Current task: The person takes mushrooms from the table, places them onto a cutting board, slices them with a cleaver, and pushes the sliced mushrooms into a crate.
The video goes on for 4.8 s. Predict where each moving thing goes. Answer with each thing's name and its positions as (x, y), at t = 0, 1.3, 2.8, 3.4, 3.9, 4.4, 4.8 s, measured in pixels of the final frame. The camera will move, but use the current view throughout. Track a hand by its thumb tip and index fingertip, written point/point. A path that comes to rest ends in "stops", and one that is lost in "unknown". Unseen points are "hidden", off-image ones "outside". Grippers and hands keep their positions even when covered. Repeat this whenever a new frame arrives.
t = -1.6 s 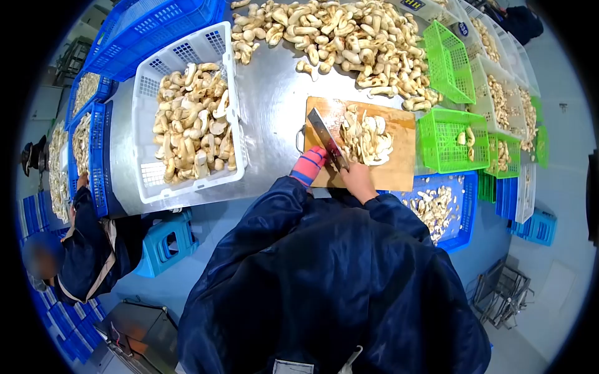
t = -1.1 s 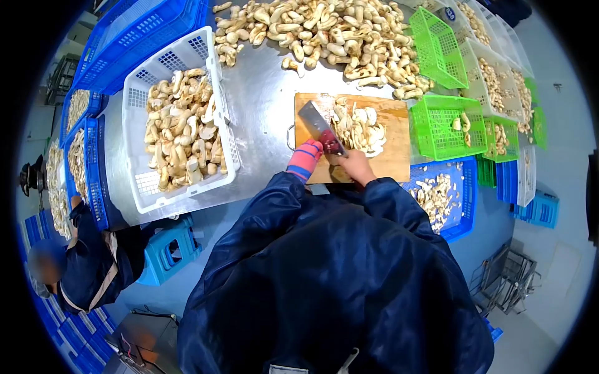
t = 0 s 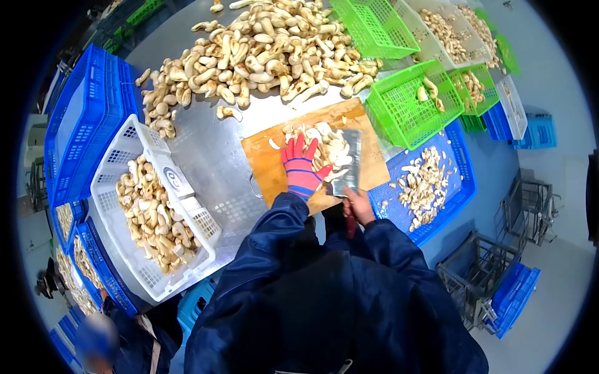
steel cleaver with red handle: (347, 164) (462, 202) (363, 153) (358, 151) (349, 144) (368, 133) (351, 149)
large heap of mushroom slices: (325, 151) (424, 181) stops
small bunch of mushroom slices: hidden (310, 132) (310, 132) (310, 132) (312, 137) (304, 152) (304, 152)
left hand: (328, 166)/(317, 141) (387, 184)/(382, 168) (289, 108)/(286, 107) (300, 110)/(290, 107) (310, 126)/(316, 118) (277, 150)/(270, 130) (315, 187)/(317, 171)
right hand: (346, 188)/(347, 199) (454, 223)/(452, 223) (369, 182)/(372, 191) (364, 179)/(368, 188) (357, 172)/(359, 178) (374, 161)/(377, 170) (367, 179)/(365, 183)

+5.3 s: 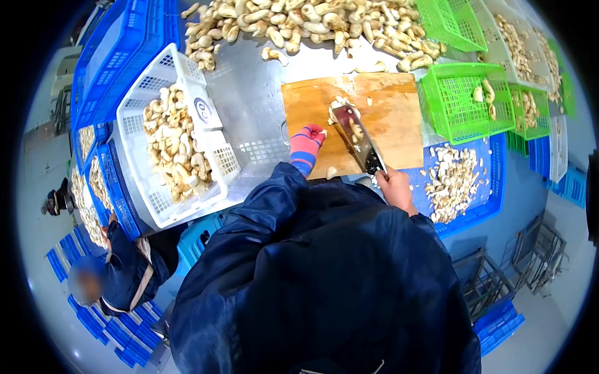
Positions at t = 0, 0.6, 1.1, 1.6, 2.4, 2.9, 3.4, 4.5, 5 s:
steel cleaver with red handle: (358, 138) (342, 143) (345, 147) (339, 139) (360, 116) (351, 123) (440, 183) (399, 128) (394, 125)
small bunch of mushroom slices: (343, 109) (343, 109) (343, 109) (343, 109) (341, 114) (349, 111) (443, 184) hidden hidden
left hand: (324, 135)/(321, 131) (321, 133)/(320, 130) (321, 133)/(320, 132) (322, 134)/(321, 132) (336, 127)/(319, 98) (357, 121)/(347, 93) (449, 190)/(454, 180) (283, 100)/(276, 91) (332, 14)/(326, 3)
right hand: (378, 174)/(381, 174) (363, 171)/(366, 169) (371, 175)/(375, 176) (359, 167)/(364, 166) (377, 150)/(378, 146) (351, 154)/(355, 159) (427, 219)/(427, 222) (407, 165)/(409, 164) (398, 159)/(401, 154)

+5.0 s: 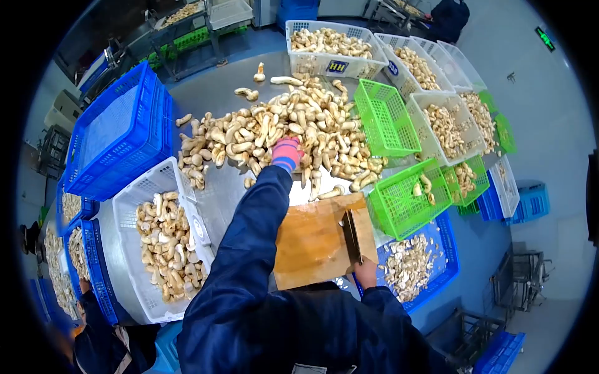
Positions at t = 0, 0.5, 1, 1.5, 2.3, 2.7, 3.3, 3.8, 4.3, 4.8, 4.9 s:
steel cleaver with red handle: (351, 237) (353, 235) (360, 233) (360, 234) (329, 256) (305, 234) (306, 249) (306, 245) (314, 253) (302, 261) (304, 266)
whole mushroom with brown-streaked stem: (289, 140) (341, 234) (337, 224) (311, 247) (305, 250) (304, 257) (286, 249) (295, 252) (288, 259) (288, 262) (291, 256)
left hand: (302, 153)/(297, 142) (334, 228)/(323, 210) (353, 230)/(330, 224) (308, 248)/(304, 245) (305, 253)/(300, 252) (302, 258)/(302, 253) (294, 257)/(281, 248) (299, 257)/(289, 256) (285, 268)/(282, 264) (293, 259)/(292, 260) (294, 264)/(292, 260)
right hand: (357, 262)/(359, 258) (358, 262)/(359, 258) (361, 259)/(362, 258) (364, 259)/(364, 261) (352, 276)/(354, 277) (325, 256)/(331, 257) (324, 270)/(325, 268) (325, 267)/(325, 265) (337, 273)/(335, 272) (330, 279)/(332, 274) (334, 282)/(336, 277)

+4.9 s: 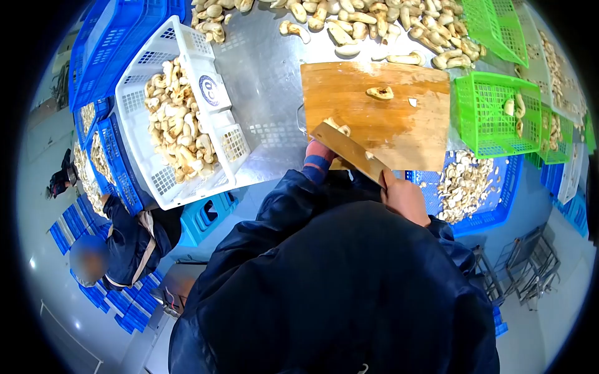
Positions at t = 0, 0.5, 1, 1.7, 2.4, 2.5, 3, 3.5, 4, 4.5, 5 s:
steel cleaver with red handle: (349, 151) (340, 137) (346, 144) (376, 122) (437, 134) (433, 136) (430, 136) (421, 135) (395, 124) (374, 137) (361, 125)
whole mushroom with brown-streaked stem: (336, 128) (333, 134) (334, 132) (241, 121) hidden hidden hidden hidden hidden hidden hidden
brown-streaked mushroom stem piece: (379, 93) (379, 93) (379, 93) (379, 93) (385, 88) (393, 95) (405, 99) (519, 93) stops
long cream mushroom: (347, 50) (347, 50) (347, 50) (347, 50) (347, 50) (347, 50) (347, 50) (348, 43) (341, 105) (345, 136) (328, 133)
few white mushroom trimmings: hidden hidden (347, 134) (374, 110) (400, 121) stops
left hand: (338, 139)/(336, 133) (341, 137)/(339, 130) (340, 140)/(338, 135) (248, 135)/(254, 116) (389, 97)/(389, 83) (402, 108)/(404, 93) (423, 117)/(420, 109) (363, 54)/(329, 28) (337, 129)/(341, 100) (340, 152)/(336, 129) (337, 146)/(323, 140)
right hand: (385, 187)/(389, 179) (375, 167)/(376, 161) (375, 178)/(377, 174) (394, 164)/(391, 153) (431, 175)/(432, 172) (429, 174)/(429, 170) (427, 172)/(428, 166) (423, 175)/(423, 168) (405, 165)/(405, 168) (398, 177)/(396, 171) (382, 166)/(380, 160)

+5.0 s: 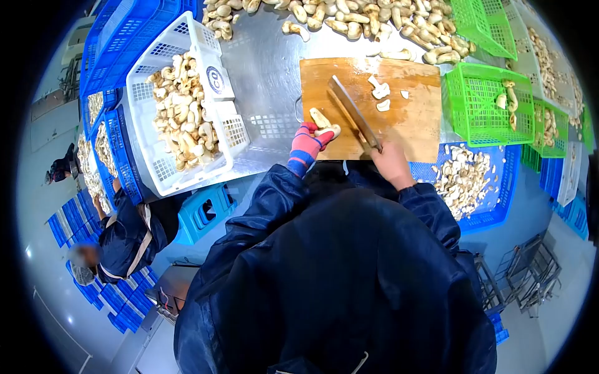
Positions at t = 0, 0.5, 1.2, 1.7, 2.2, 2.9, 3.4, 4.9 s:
steel cleaver with red handle: (354, 111) (353, 145) (355, 145) (371, 100) (370, 102) (371, 103) (349, 106) (338, 105)
small cream mushroom: hidden hidden hidden hidden hidden (290, 51) (334, 108) (339, 117)
left hand: (331, 133)/(319, 129) (336, 127)/(338, 125) (331, 135)/(325, 130) (323, 136)/(329, 124) (195, 104)/(220, 78) (298, 50)/(287, 48) (338, 113)/(330, 110) (341, 120)/(337, 117)
right hand: (374, 150)/(372, 145) (385, 182)/(388, 176) (386, 183)/(388, 180) (388, 137)/(388, 133) (390, 138)/(388, 131) (387, 138)/(388, 133) (372, 141)/(373, 138) (366, 138)/(367, 139)

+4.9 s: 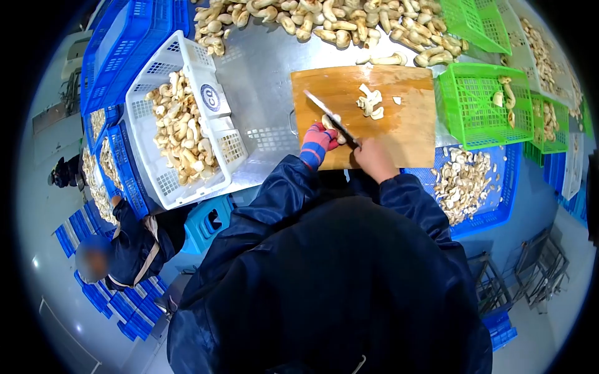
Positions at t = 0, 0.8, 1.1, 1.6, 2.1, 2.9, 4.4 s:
steel cleaver with red handle: (329, 117) (367, 112) (370, 112) (337, 125) (334, 134) (360, 110) (395, 125)
cream mushroom with rounded cap: hidden (296, 25) (305, 80) (329, 122) (329, 128) (330, 119) hidden
left hand: (334, 131)/(330, 127) (315, 35)/(299, 23) (304, 72)/(309, 75) (335, 130)/(332, 129) (333, 135)/(329, 129) (337, 124)/(320, 117) (347, 43)/(342, 34)
right hand: (358, 148)/(360, 149) (383, 149)/(383, 142) (384, 148)/(384, 141) (362, 157)/(367, 156) (367, 171)/(369, 166) (378, 147)/(379, 146) (403, 170)/(403, 161)

